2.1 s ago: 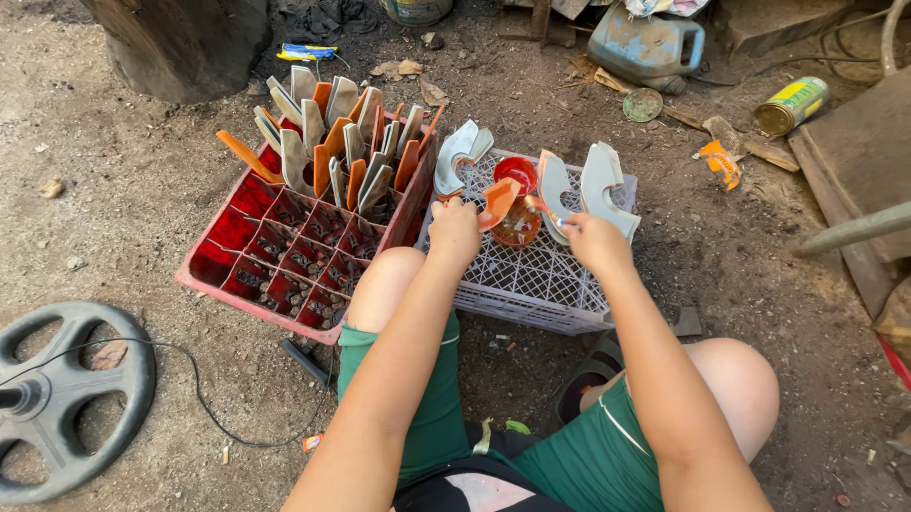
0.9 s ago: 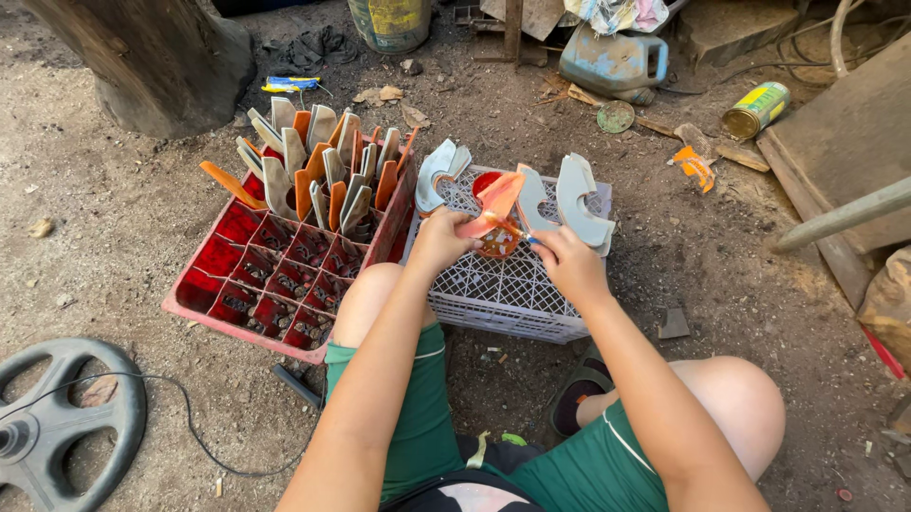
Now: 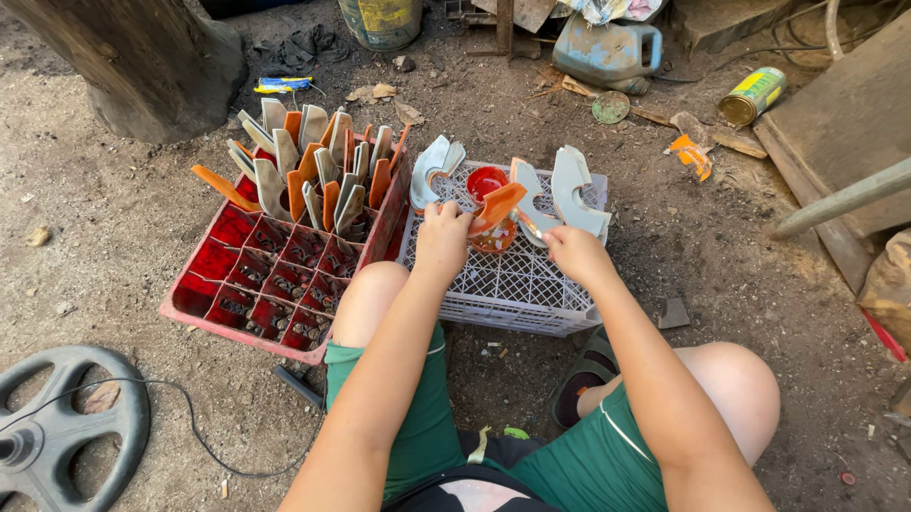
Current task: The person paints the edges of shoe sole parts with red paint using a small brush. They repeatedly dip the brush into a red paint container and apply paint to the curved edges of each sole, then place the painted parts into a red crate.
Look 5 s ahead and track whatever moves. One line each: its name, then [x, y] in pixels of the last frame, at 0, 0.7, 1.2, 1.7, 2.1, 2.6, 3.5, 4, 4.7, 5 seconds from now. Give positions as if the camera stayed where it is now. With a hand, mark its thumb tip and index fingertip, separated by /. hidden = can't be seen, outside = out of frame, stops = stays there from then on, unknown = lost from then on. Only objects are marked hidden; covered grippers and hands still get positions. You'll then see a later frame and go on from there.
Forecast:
orange curved sole piece: [498, 206] [504, 211] [492, 197] [502, 203] [486, 192] [476, 188] [483, 178] [484, 182] [539, 212] [476, 179]
blue and white toothbrush: [531, 226] [549, 202] [512, 235] [543, 204] [505, 236] [539, 216] [559, 195] [557, 183] [589, 155] [528, 208]
left hand: [461, 235]/[470, 221] [481, 251]/[478, 221] [476, 233]/[469, 219] [477, 238]/[476, 220] [470, 229]/[465, 212] [471, 232]/[457, 206] [473, 199]/[492, 193] [492, 199]/[506, 203] [496, 242]/[511, 207] [450, 218]/[448, 211]
right hand: [545, 238]/[545, 245] [553, 221]/[554, 211] [529, 243]/[532, 233] [553, 222]/[554, 213] [522, 250]/[524, 239] [543, 238]/[545, 228] [563, 205]/[530, 217] [527, 201]/[528, 210] [568, 181]/[566, 200] [542, 224]/[548, 216]

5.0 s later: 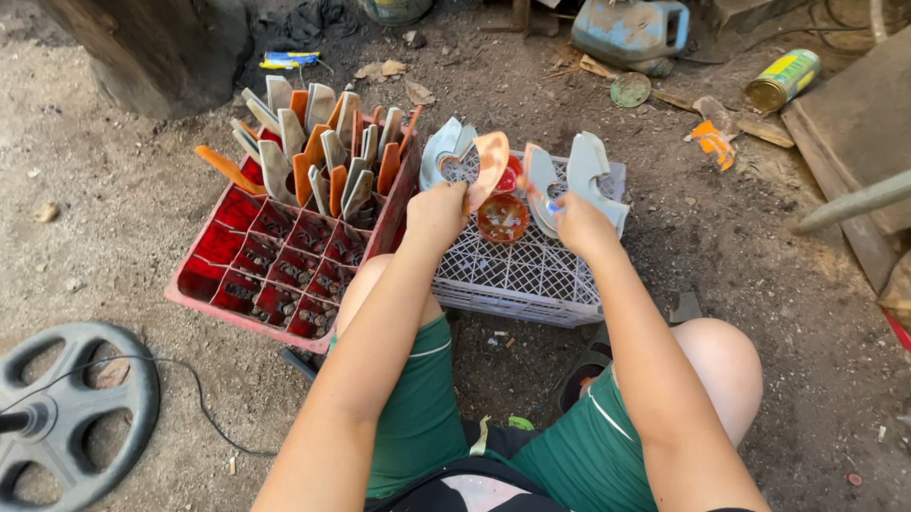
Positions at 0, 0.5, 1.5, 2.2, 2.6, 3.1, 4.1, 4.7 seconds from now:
orange curved sole piece: [488, 169] [495, 178] [495, 185] [505, 186] [506, 196] [509, 191] [515, 220] [506, 201]
blue and white toothbrush: [542, 199] [521, 218] [540, 213] [516, 222] [535, 225] [542, 218] [564, 209] [543, 222]
left hand: [461, 209]/[460, 202] [464, 217]/[467, 208] [464, 208]/[467, 205] [463, 210]/[472, 204] [462, 219]/[476, 206] [467, 208]/[472, 204] [464, 222]/[483, 216] [460, 222]/[472, 211]
right hand: [556, 216]/[563, 208] [532, 233]/[532, 234] [552, 231]/[554, 217] [546, 230]/[544, 219] [559, 231]/[555, 219] [555, 229]/[549, 227] [581, 226]/[577, 211] [562, 238]/[558, 225]

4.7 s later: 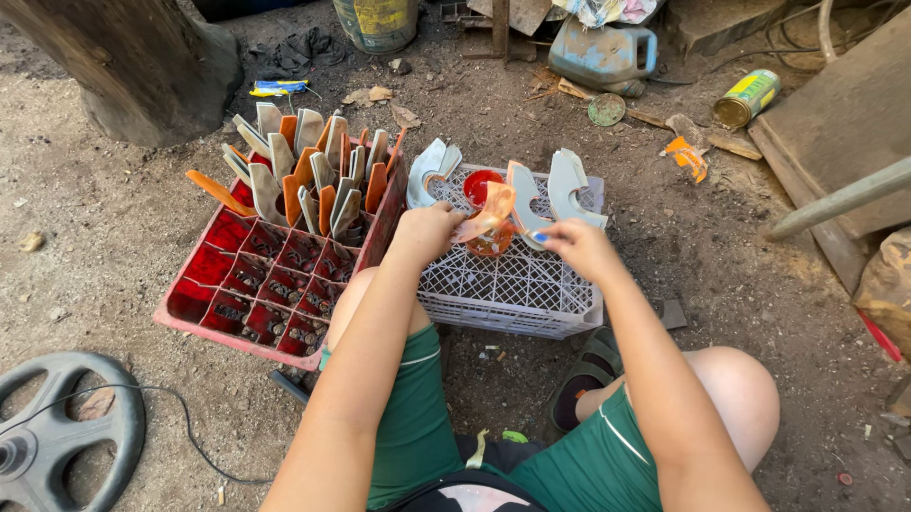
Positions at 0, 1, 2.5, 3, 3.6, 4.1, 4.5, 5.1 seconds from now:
orange curved sole piece: [491, 212] [471, 190] [460, 204] [468, 207] [453, 197] [459, 197] [468, 211] [456, 195]
blue and white toothbrush: [528, 232] [524, 204] [488, 205] [509, 203] [515, 198] [544, 189] [504, 209] [542, 192]
left hand: [447, 233]/[458, 222] [472, 240]/[457, 200] [445, 204]/[471, 205] [449, 207]/[477, 211] [432, 195]/[464, 197] [439, 198]/[469, 201] [450, 208]/[480, 213] [432, 204]/[466, 202]
right hand: [547, 247]/[542, 235] [542, 217]/[535, 213] [515, 219]/[513, 207] [518, 217]/[517, 207] [531, 218]/[527, 206] [546, 211]/[544, 200] [527, 219]/[525, 209] [547, 212]/[547, 200]

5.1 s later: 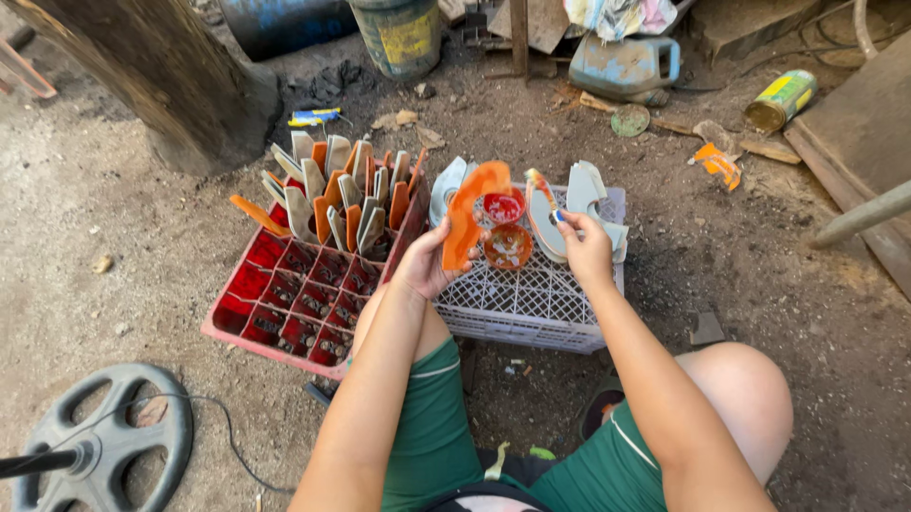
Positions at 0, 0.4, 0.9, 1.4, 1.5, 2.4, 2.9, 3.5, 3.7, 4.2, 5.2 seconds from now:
orange curved sole piece: [464, 209] [466, 212] [467, 213] [466, 213] [469, 212] [470, 205] [458, 201] [472, 211] [473, 214] [452, 210] [400, 232]
blue and white toothbrush: [551, 203] [551, 202] [535, 199] [535, 195] [548, 190] [558, 198] [558, 191] [510, 201] [530, 187] [515, 245] [512, 248]
left hand: [442, 218]/[474, 215] [444, 218]/[474, 214] [446, 215]/[480, 216] [444, 213]/[479, 213] [448, 213]/[481, 214] [449, 214]/[481, 212] [440, 213]/[469, 205] [448, 215]/[480, 212] [452, 217]/[483, 218] [440, 215]/[459, 206] [377, 230]/[399, 225]
right hand: [557, 223]/[557, 212] [556, 223]/[553, 211] [554, 216]/[556, 208] [557, 212]/[550, 206] [567, 203]/[563, 197] [559, 215]/[561, 205] [567, 208]/[569, 196] [539, 218]/[535, 203] [542, 210]/[541, 197] [517, 239]/[537, 244] [507, 242]/[522, 228]

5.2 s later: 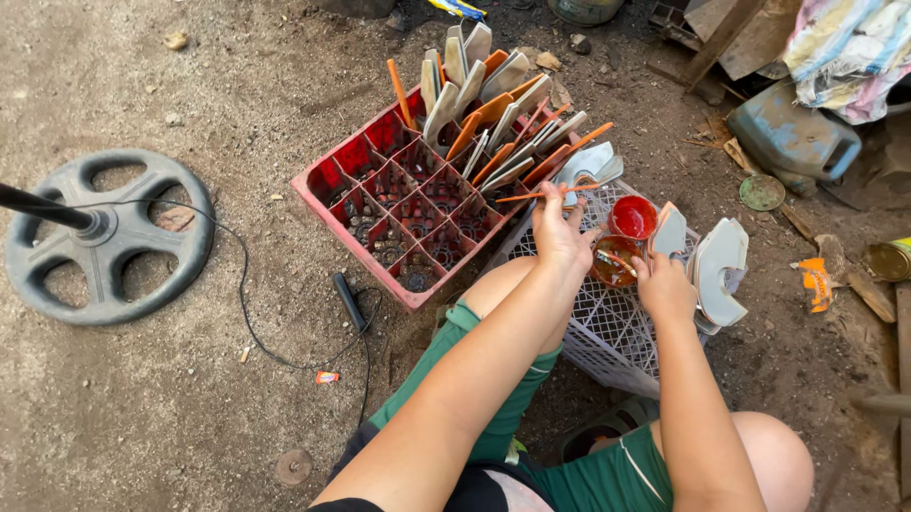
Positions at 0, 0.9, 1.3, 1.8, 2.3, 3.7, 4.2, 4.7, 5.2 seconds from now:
orange curved sole piece: [548, 193] [528, 194] [531, 189] stops
blue and white toothbrush: [631, 267] [662, 280] [680, 287] stops
pale grey curved sole piece: [713, 270] [713, 270] [713, 270] [713, 270] [713, 270] [644, 353] [607, 347] [578, 308] [603, 301]
curved sole piece with pale orange face: hidden hidden hidden hidden hidden [694, 370] [669, 345] [696, 349] [678, 343]
left hand: [544, 183]/[556, 188] [519, 181]/[542, 182] [527, 189]/[554, 184] [559, 199]/[574, 199] [636, 233]/[638, 229] [624, 240]/[625, 233] [631, 297]/[623, 298] [604, 252]/[605, 244] [597, 234]/[609, 239]
right hand: [635, 261]/[653, 255] [565, 175]/[571, 167] [563, 168]/[571, 159] [591, 174]/[596, 160] [750, 274]/[761, 270] [647, 358]/[639, 348] [626, 353]/[592, 351] [626, 352]/[626, 364] [633, 366]/[659, 353]

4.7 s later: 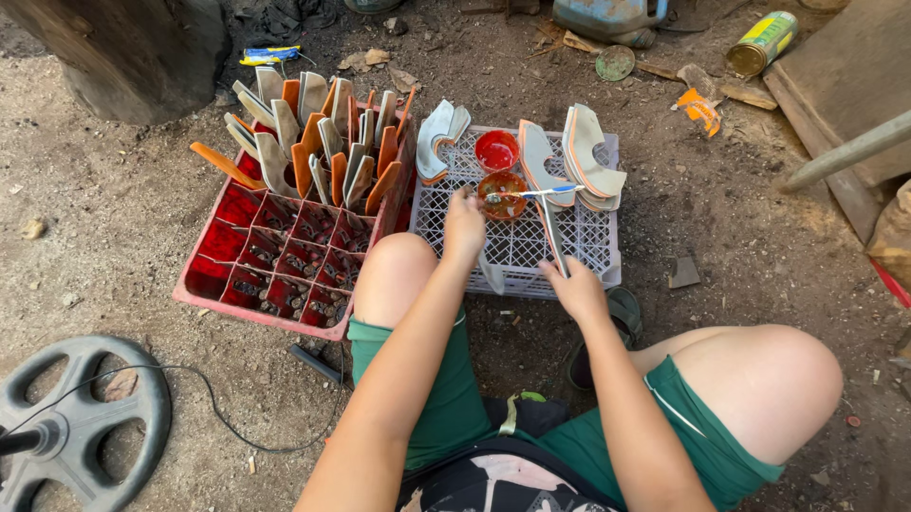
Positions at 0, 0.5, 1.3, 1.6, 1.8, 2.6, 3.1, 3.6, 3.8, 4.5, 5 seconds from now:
blue and white toothbrush: [538, 192] [538, 192] [538, 192] [538, 192] [538, 192] [538, 192] [538, 192] [523, 197] [514, 195] [524, 193] [513, 194]
pale grey curved sole piece: [483, 256] [499, 238] [494, 214] [490, 199] [483, 193] [533, 164] [536, 157] [496, 144] [496, 145] [497, 153] [497, 152]
left hand: [471, 197]/[471, 190] [457, 186]/[471, 184] [447, 172]/[457, 163] [458, 167]/[463, 160] [441, 157]/[459, 150] [533, 199]/[516, 187] [518, 204]/[503, 174] [499, 190]/[478, 169] [497, 192]/[477, 167] [496, 197]/[477, 175] [494, 202]/[480, 170]
right hand: [537, 268]/[548, 277] [557, 274]/[573, 251] [523, 248]/[530, 201] [513, 233]/[519, 200] [505, 230]/[510, 200] [567, 139]/[540, 140] [586, 102]/[546, 120] [540, 193]/[538, 194] [530, 198]/[528, 195] [551, 193]/[548, 196] [531, 212]/[529, 209]

